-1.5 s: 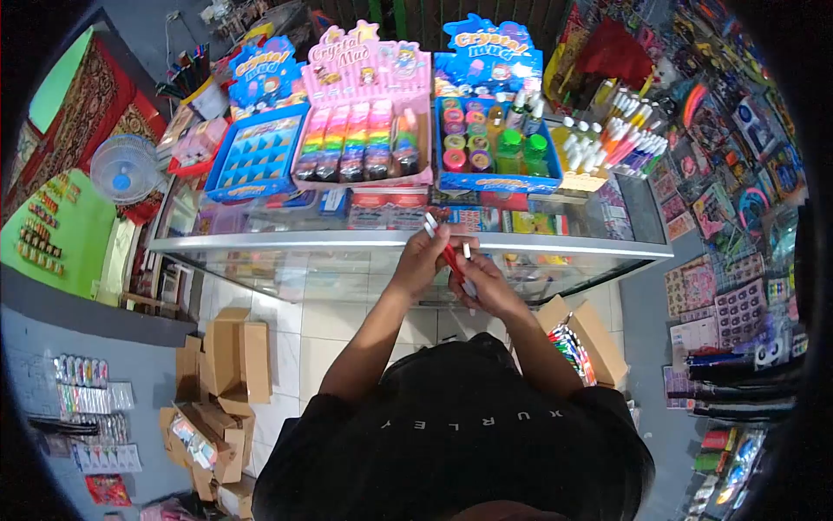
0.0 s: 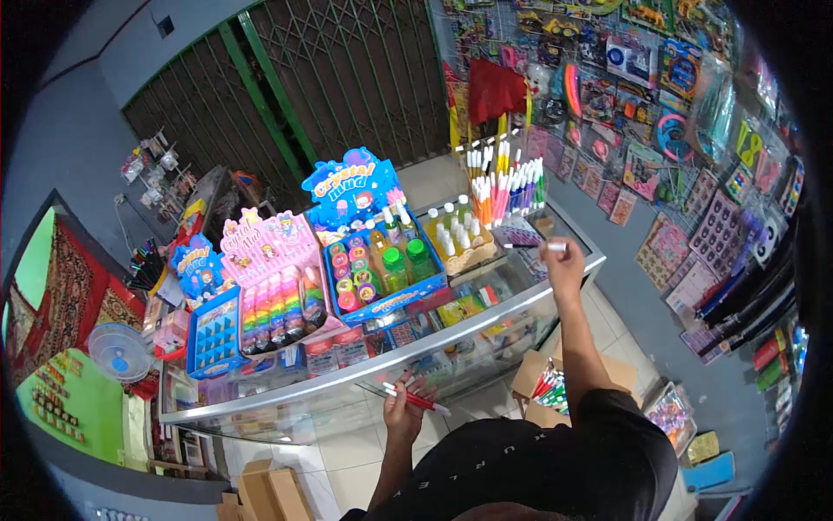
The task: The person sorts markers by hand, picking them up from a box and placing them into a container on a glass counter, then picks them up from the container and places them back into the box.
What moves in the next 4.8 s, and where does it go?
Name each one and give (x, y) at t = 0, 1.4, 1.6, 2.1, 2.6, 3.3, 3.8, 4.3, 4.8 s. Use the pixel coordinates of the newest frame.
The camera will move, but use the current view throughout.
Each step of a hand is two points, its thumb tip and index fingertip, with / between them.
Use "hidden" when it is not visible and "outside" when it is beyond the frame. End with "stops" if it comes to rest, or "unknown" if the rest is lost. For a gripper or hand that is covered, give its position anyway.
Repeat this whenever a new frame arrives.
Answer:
brown marker with white cap: (534, 246) (471, 150) hidden hidden hidden hidden hidden hidden hidden
red marker with white cap: (418, 399) (419, 419) (415, 416) (416, 358) (460, 297) (457, 327) (552, 214) (530, 140) hidden
red marker with white cap: (416, 402) (418, 423) (414, 420) (417, 364) (457, 303) (452, 345) (453, 375) (439, 384) (419, 352)
left hand: (397, 387)/(407, 374) (397, 412)/(403, 399) (392, 410)/(398, 397) (398, 355)/(399, 345) (415, 308)/(422, 291) (438, 346)/(445, 336) (436, 379)/(445, 370) (426, 388)/(431, 379) (403, 370)/(405, 354)
right hand: (543, 246)/(551, 243) (477, 156)/(474, 148) (469, 161)/(467, 154) (444, 362)/(437, 354) (489, 298)/(488, 292) (484, 315)/(483, 309) (581, 215)/(578, 209) (535, 140)/(539, 130) (498, 278)/(494, 271)

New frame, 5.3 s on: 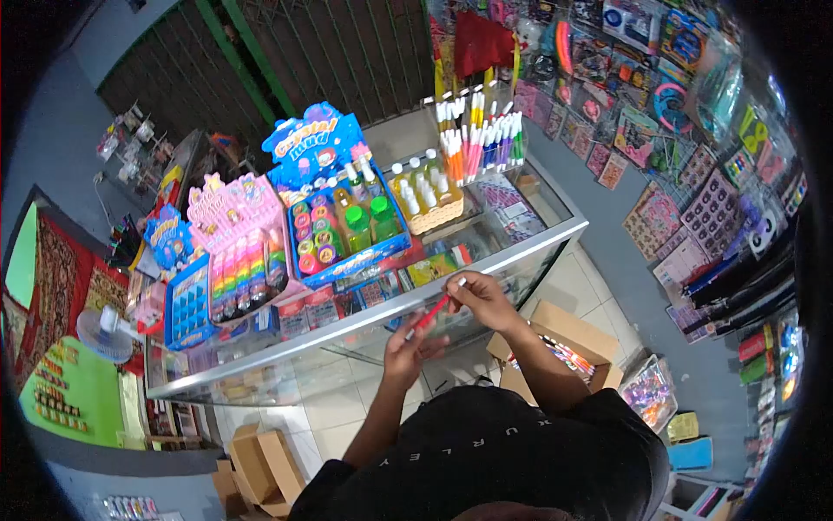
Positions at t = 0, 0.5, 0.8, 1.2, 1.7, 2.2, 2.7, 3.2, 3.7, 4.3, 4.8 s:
red marker with white cap: (435, 310) (508, 220) (540, 166) (525, 98) (501, 101) (500, 110) (504, 109) hidden hidden hidden hidden
left hand: (416, 330)/(423, 316) (427, 343)/(436, 335) (429, 344)/(437, 334) (423, 344)/(430, 335) (409, 354)/(415, 344) (401, 359)/(405, 348) (400, 351)/(407, 344) (459, 334)/(466, 330) (500, 328)/(504, 326) (497, 332)/(495, 333) (487, 348)/(483, 351)
right hand: (453, 287)/(448, 293) (537, 223)/(527, 219) (564, 174)/(556, 167) (542, 99)/(539, 95) (499, 97)/(502, 92) (505, 99)/(499, 92) (462, 267)/(459, 266) (514, 335)/(514, 329) (550, 380)/(552, 377) (537, 371)/(537, 367) (540, 359)/(539, 360)

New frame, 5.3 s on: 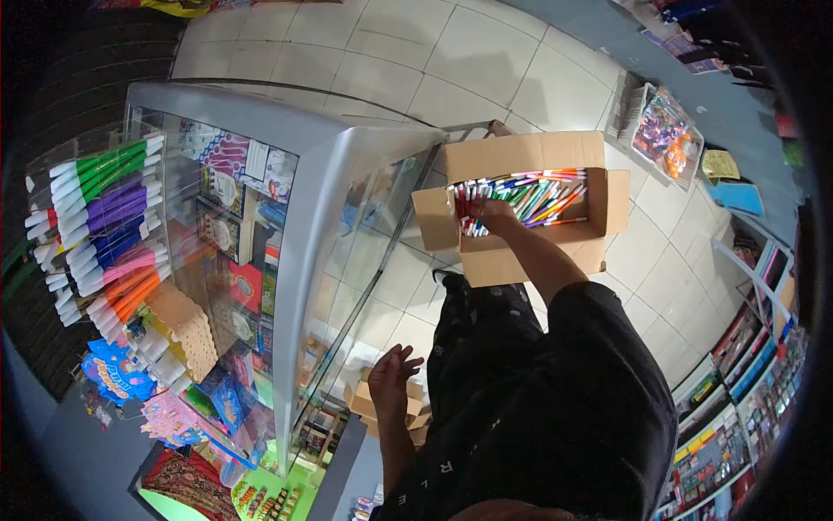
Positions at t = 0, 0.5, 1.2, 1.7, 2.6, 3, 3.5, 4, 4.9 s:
blue marker with white cap: hidden hidden hidden hidden (291, 469) (316, 448) (278, 473) (307, 458) (36, 369)
green marker with white cap: hidden hidden hidden hidden (295, 471) (299, 474) (318, 450) (321, 449) (345, 453)
red marker with white cap: hidden hidden hidden hidden (301, 472) (302, 475) (317, 450) (321, 450) (347, 455)
left hand: (394, 356)/(397, 346) (401, 374)/(405, 364) (394, 391)/(398, 379) (370, 402)/(372, 384) (280, 474)/(281, 460) (283, 477)/(281, 464) (305, 447)/(313, 444) (310, 444)/(318, 443) (326, 451)/(331, 447)
right hand: (472, 212)/(475, 206) (480, 214)/(477, 210) (478, 210)/(480, 210) (488, 238)/(491, 229) (302, 474)/(298, 471) (322, 456)/(320, 446) (285, 481)/(266, 462) (311, 462)/(297, 454) unknown

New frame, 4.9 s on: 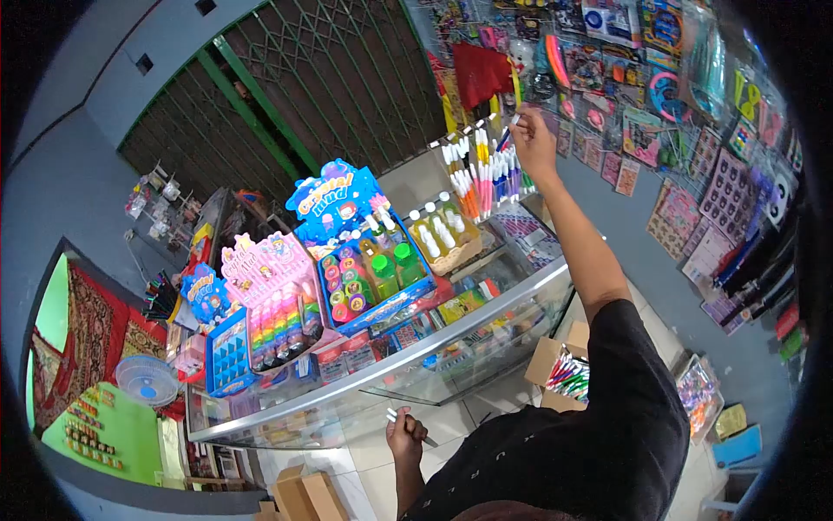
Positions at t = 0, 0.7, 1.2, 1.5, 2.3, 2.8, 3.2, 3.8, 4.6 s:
blue marker with white cap: (505, 137) (502, 129) (501, 155) (505, 155) hidden hidden hidden hidden hidden
green marker with white cap: (413, 426) (424, 430) (427, 429) (427, 419) (430, 345) (436, 363) (553, 188) (529, 162) hidden
red marker with white cap: (410, 430) (422, 434) (425, 433) (426, 425) (431, 368) (444, 389) (425, 404) (425, 413) (430, 385)
left hand: (398, 411)/(408, 411) (410, 415)/(420, 414) (414, 413)/(424, 413) (412, 405)/(421, 403) (407, 352)/(408, 328) (422, 374)/(429, 359) (405, 391)/(410, 373) (401, 401)/(405, 385) (400, 385)/(406, 357)
right hand: (513, 127)/(519, 111) (511, 117)/(508, 99) (504, 156)/(504, 153) (517, 154)/(514, 148) (462, 335)/(462, 330) (464, 352)/(463, 346) (566, 176)/(576, 172) (529, 144)/(532, 139) (463, 387)/(455, 373)

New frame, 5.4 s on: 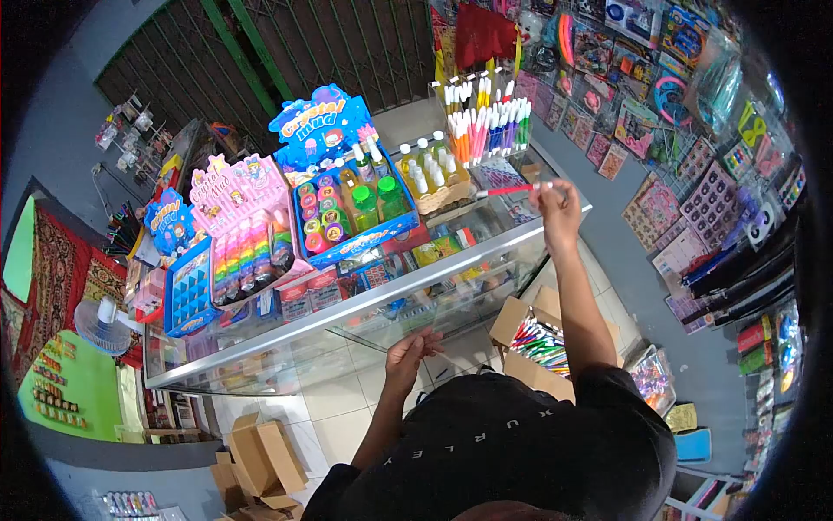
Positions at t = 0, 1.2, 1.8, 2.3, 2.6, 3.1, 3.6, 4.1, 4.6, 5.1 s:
red marker with white cap: (510, 190) (477, 123) (497, 69) (506, 84) hidden hidden hidden hidden hidden hidden
left hand: (419, 340)/(431, 329) (390, 360)/(398, 347) (394, 354)/(403, 342) (399, 351)/(407, 340) (412, 345)/(422, 336) (445, 326)/(457, 321) (481, 323)/(492, 320) (499, 317)/(506, 315) (498, 337)/(494, 341) (483, 354)/(481, 357)
right hand: (547, 187)/(551, 183) (480, 116)/(478, 114) (507, 46)/(511, 44) (511, 70)/(514, 69) (519, 123)/(518, 121) (514, 316)/(517, 315) (562, 335)/(563, 334) (558, 409)/(557, 413) (541, 352)/(541, 352) (552, 352)/(553, 353)

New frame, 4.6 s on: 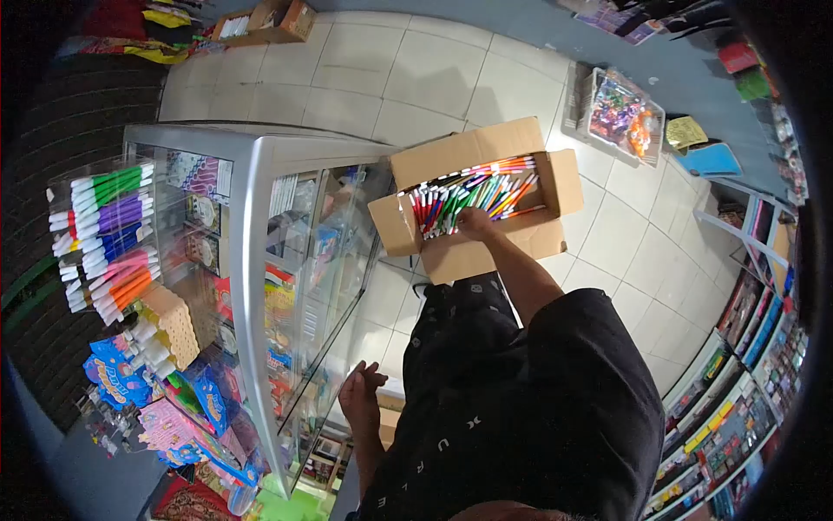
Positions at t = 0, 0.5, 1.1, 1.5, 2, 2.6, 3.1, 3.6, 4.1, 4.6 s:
green markers with white caps: hidden hidden hidden hidden hidden (458, 221) (445, 240) (301, 402) (260, 460) (279, 451)
left hand: (356, 375)/(363, 362) (366, 380)/(372, 369) (367, 382)/(370, 374) (367, 387)/(372, 378) (374, 388)/(379, 378) (349, 385)/(355, 369) (320, 387)/(323, 370) (306, 416)/(305, 396) (253, 462)/(251, 449) (265, 453)/(263, 436)
right hand: (457, 225)/(458, 221) (474, 201)/(477, 199) (462, 215)/(465, 214) (455, 209)/(453, 203) (457, 204)/(454, 198) (446, 219)/(455, 213) (432, 244)/(442, 238) (325, 401)/(314, 390) (280, 453)/(272, 447) (266, 439)/(266, 434)

